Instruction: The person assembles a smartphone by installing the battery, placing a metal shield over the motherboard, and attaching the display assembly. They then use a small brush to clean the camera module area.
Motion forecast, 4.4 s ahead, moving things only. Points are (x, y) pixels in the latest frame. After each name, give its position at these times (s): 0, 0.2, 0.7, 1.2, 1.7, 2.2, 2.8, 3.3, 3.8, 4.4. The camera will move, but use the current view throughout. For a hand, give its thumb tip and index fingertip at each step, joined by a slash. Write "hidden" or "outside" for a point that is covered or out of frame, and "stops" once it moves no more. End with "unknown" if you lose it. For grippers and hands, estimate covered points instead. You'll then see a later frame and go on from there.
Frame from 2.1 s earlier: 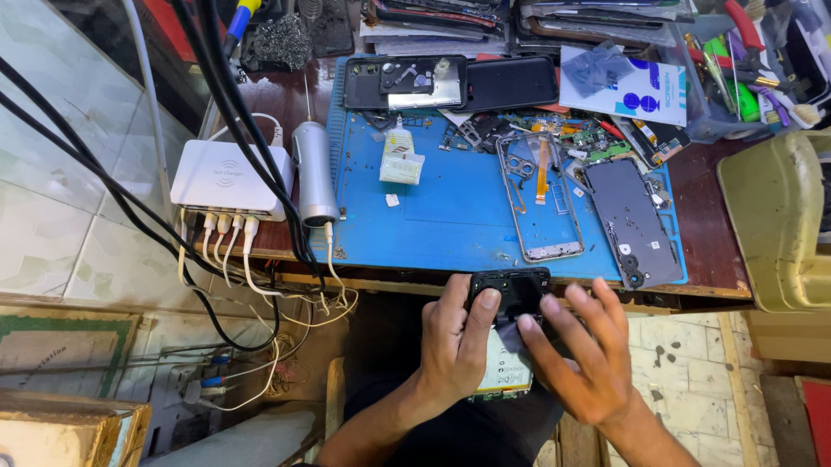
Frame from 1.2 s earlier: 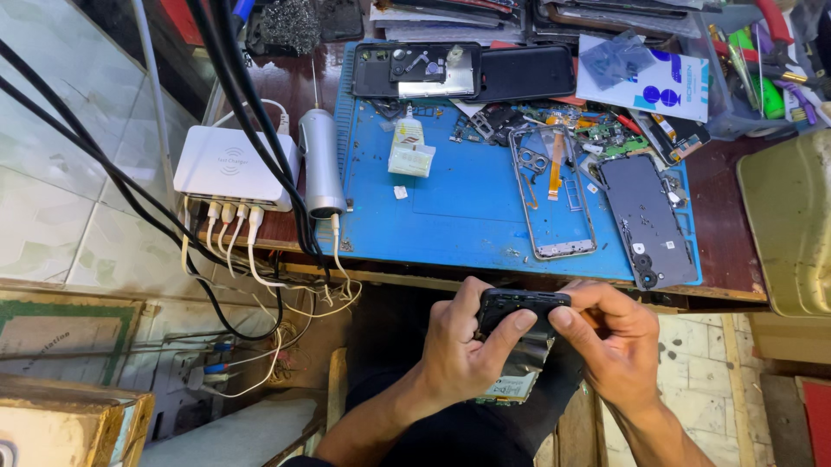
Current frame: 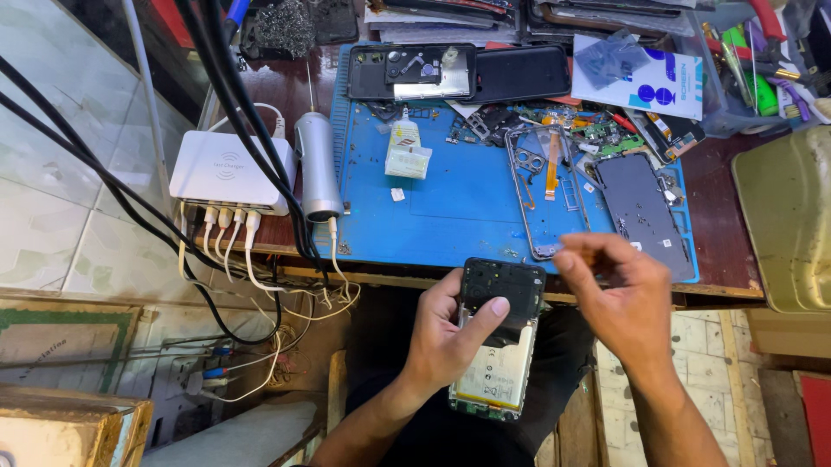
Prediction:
opened smartphone with battery: (496, 339) (477, 323) (486, 325) (495, 321) (476, 324) (482, 322) (484, 305) (499, 311) (499, 320) (503, 321)
black motherboard shield: (503, 293) (481, 277) (484, 275) (498, 262) (468, 187) (463, 197) stops
silver phone frame: (548, 191) (548, 191) (548, 191) (548, 191) (548, 191) (553, 201) (507, 274) (500, 313) (497, 320) (504, 322)
left hand: (505, 303)/(510, 284) (481, 286)/(489, 269) (432, 263)/(482, 260) (439, 256)/(515, 263) (415, 259)/(502, 261) (424, 260)/(497, 257) (417, 272)/(478, 242) (490, 315)/(488, 253) (479, 333)/(491, 254) (489, 317)/(496, 260)
right hand: (555, 257)/(565, 239) (535, 246)/(599, 196) (493, 317)/(498, 275) (512, 271)/(524, 268) (487, 192)/(503, 160) (528, 224)/(587, 172) (489, 320)/(529, 274) (482, 365)/(520, 310) (484, 354)/(485, 310) (487, 367)/(487, 332)

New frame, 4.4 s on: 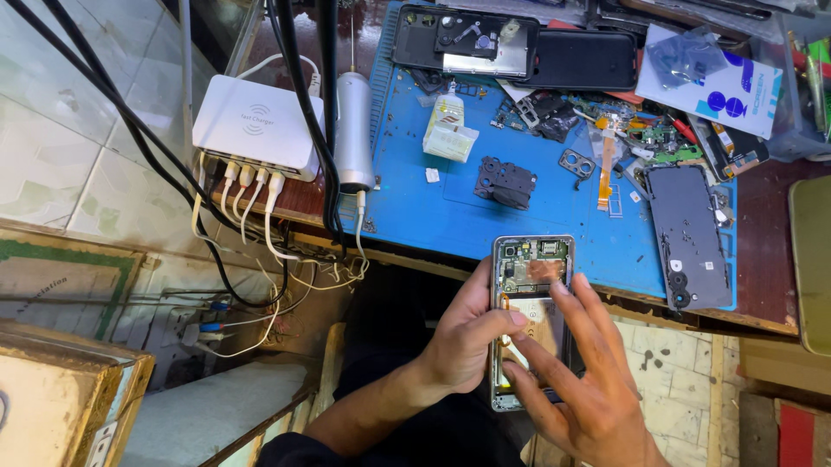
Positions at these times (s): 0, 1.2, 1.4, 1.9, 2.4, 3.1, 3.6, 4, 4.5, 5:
opened smartphone with battery: (531, 322) (534, 326) (538, 328) (540, 328) (540, 328) (541, 335) (539, 335) (540, 336) (538, 331) (531, 332)
silver phone frame: (534, 323) (543, 320) (544, 326) (545, 326) (544, 327) (546, 334) (543, 334) (544, 334) (543, 331) (539, 343)
left hand: (518, 316)/(531, 256) (529, 321)/(540, 261) (530, 328)/(539, 261) (534, 329)/(538, 256) (535, 335)/(540, 262) (533, 346)/(544, 276) (531, 346)/(542, 274) (532, 347)/(540, 271) (529, 338)/(543, 265) (537, 314)/(525, 245)
right hand: (509, 367)/(517, 333) (489, 396)/(523, 348) (529, 376)/(553, 346) (521, 323)/(534, 305) (517, 319)/(544, 275) (524, 312)/(570, 258) (522, 309)/(569, 257) (522, 311)/(570, 258) (549, 292)/(571, 240) (563, 289)/(565, 259)

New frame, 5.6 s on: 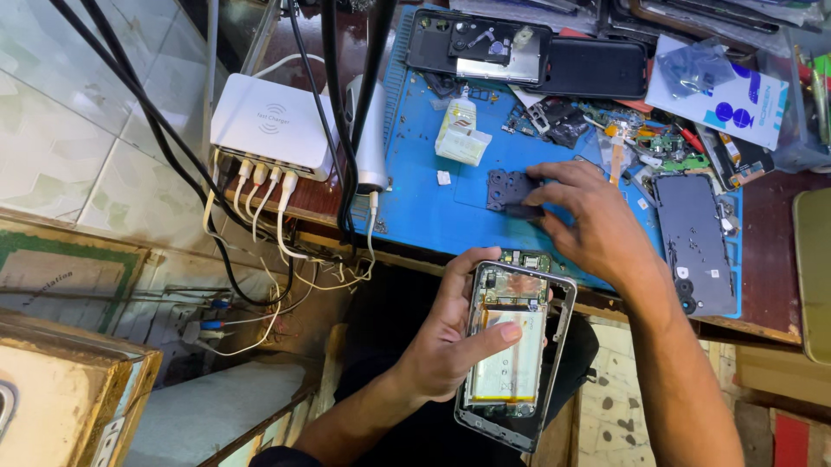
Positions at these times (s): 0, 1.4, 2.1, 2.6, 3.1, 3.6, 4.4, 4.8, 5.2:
opened smartphone with battery: (512, 333) (520, 339) (526, 342) (537, 359) stops
black motherboard shield: (515, 193) (529, 300) (536, 302) (556, 330) (558, 334) (560, 338) (555, 319) (557, 323) (559, 329)
silver phone frame: (515, 355) (523, 358) (528, 355) (538, 370) (539, 376) (543, 377) (537, 362) stops
left hand: (514, 331)/(498, 252) (509, 314)/(501, 258) (518, 316)/(508, 259) (528, 336)/(528, 279) (530, 337)/(528, 278) (535, 343)/(532, 283) (527, 325)/(532, 261) (522, 318)/(525, 266) (524, 311)/(556, 307)
right hand: (536, 220)/(529, 193) (554, 320)/(545, 293) (561, 330)/(553, 287) (591, 305)/(581, 288) (590, 310)/(579, 297) (598, 317)/(582, 299) (585, 306)/(581, 279) (589, 309)/(585, 285) (591, 316)/(587, 297)

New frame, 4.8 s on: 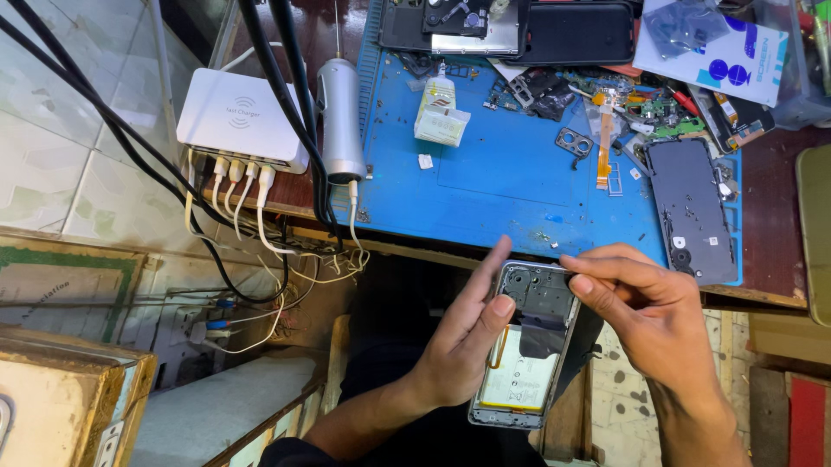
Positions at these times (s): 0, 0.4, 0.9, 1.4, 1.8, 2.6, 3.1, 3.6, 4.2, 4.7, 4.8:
opened smartphone with battery: (525, 344) (525, 347) (521, 347) (549, 334) (542, 303) (551, 239) (582, 218) (593, 241) (620, 270) (654, 276) (663, 270)
black motherboard shield: (539, 304) (540, 310) (533, 315) (559, 300) (544, 259) (526, 172) (548, 155) (524, 191) (567, 219) (577, 259) (589, 257)
silver phone frame: (525, 345) (525, 348) (521, 347) (550, 335) (542, 304) (551, 239) (582, 218) (592, 246) (619, 276) (653, 284) (664, 278)
left hand: (503, 301)/(507, 246) (504, 294)/(539, 287) (491, 278)/(500, 314) (512, 317)/(520, 334) (504, 292)/(529, 291) (511, 227)/(537, 223) (550, 195)/(575, 198) (575, 256)/(613, 239) (536, 250)/(565, 227) (536, 275)/(561, 268) (544, 275)/(573, 265)
right hand: (575, 286)/(570, 261) (578, 294)/(572, 274) (577, 299)/(569, 276) (611, 300)/(609, 258) (584, 356)/(570, 354) (611, 314)/(634, 267) (599, 284)/(605, 273) (670, 282)/(669, 265) (701, 326)/(700, 297) (756, 302)/(756, 262) (729, 293)/(807, 247)

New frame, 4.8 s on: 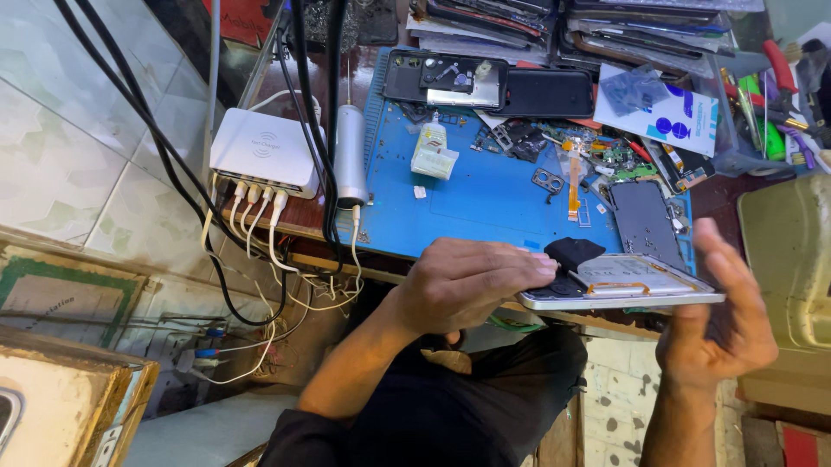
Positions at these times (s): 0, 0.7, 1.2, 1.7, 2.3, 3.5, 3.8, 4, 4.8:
opened smartphone with battery: (619, 280) (611, 262) (657, 250) (663, 246) (612, 240) (618, 237) (618, 223) (586, 240) (561, 251)
black motherboard shield: (561, 272) (611, 269) (660, 257) (707, 247) (671, 246) (679, 239) (676, 232) (634, 260) (607, 272)
silver phone frame: (621, 287) (611, 269) (658, 256) (663, 250) (612, 244) (617, 241) (618, 228) (586, 240) (561, 251)
left hand: (524, 285)/(545, 272) (546, 290)/(572, 258) (575, 287)/(589, 242) (570, 246)/(598, 231) (585, 258)/(604, 233) (522, 237)/(536, 215) (561, 246)/(576, 198) (576, 246)/(605, 226) (561, 261)/(573, 253)
right hand: (676, 302)/(730, 263) (655, 267)/(649, 261) (700, 263)/(712, 251) (697, 253)/(725, 234) (650, 253)/(662, 252) (701, 252)/(735, 258) (661, 252)/(689, 258) (616, 293)/(620, 292) (603, 279)/(607, 275)

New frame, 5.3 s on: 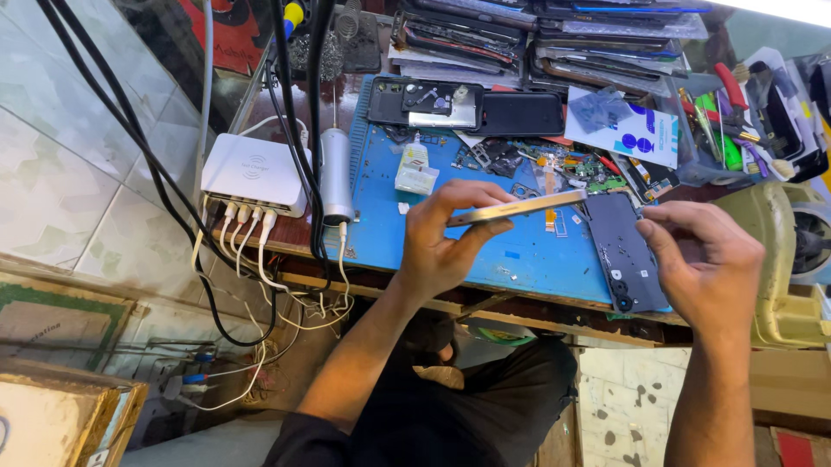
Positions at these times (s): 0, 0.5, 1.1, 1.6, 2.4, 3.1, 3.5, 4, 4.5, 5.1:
opened smartphone with battery: (517, 208) (482, 207) (471, 207) (463, 197) (508, 181) (521, 188) (510, 182) (508, 183) (516, 186) (528, 193)
silver phone frame: (517, 208) (482, 207) (472, 206) (465, 197) (508, 181) (521, 188) (510, 182) (508, 183) (516, 186) (528, 193)
SIM card tray: (561, 224) (561, 224) (561, 224) (563, 222) (566, 219) (547, 172) (528, 161) (524, 161) (537, 175) (561, 191)
small white SIM card: (576, 219) hidden hidden hidden hidden hidden (548, 190) (541, 193) hidden hidden
left hand: (511, 224)/(495, 205) (492, 229)/(474, 199) (472, 210)/(479, 185) (455, 206)/(412, 134) (528, 194)/(531, 175) (533, 190)/(540, 188) (517, 184)/(527, 181) (515, 186)/(526, 182) (532, 195)/(540, 191) (533, 201)/(543, 196)
right hand: (636, 220)/(646, 207) (579, 229)/(580, 219) (583, 216)/(592, 208) (562, 233)/(570, 232) (589, 231)/(577, 200) (584, 159)/(588, 125) (559, 198)/(559, 187) (561, 201)/(555, 192) (551, 203)/(552, 192) (551, 210)/(555, 202)

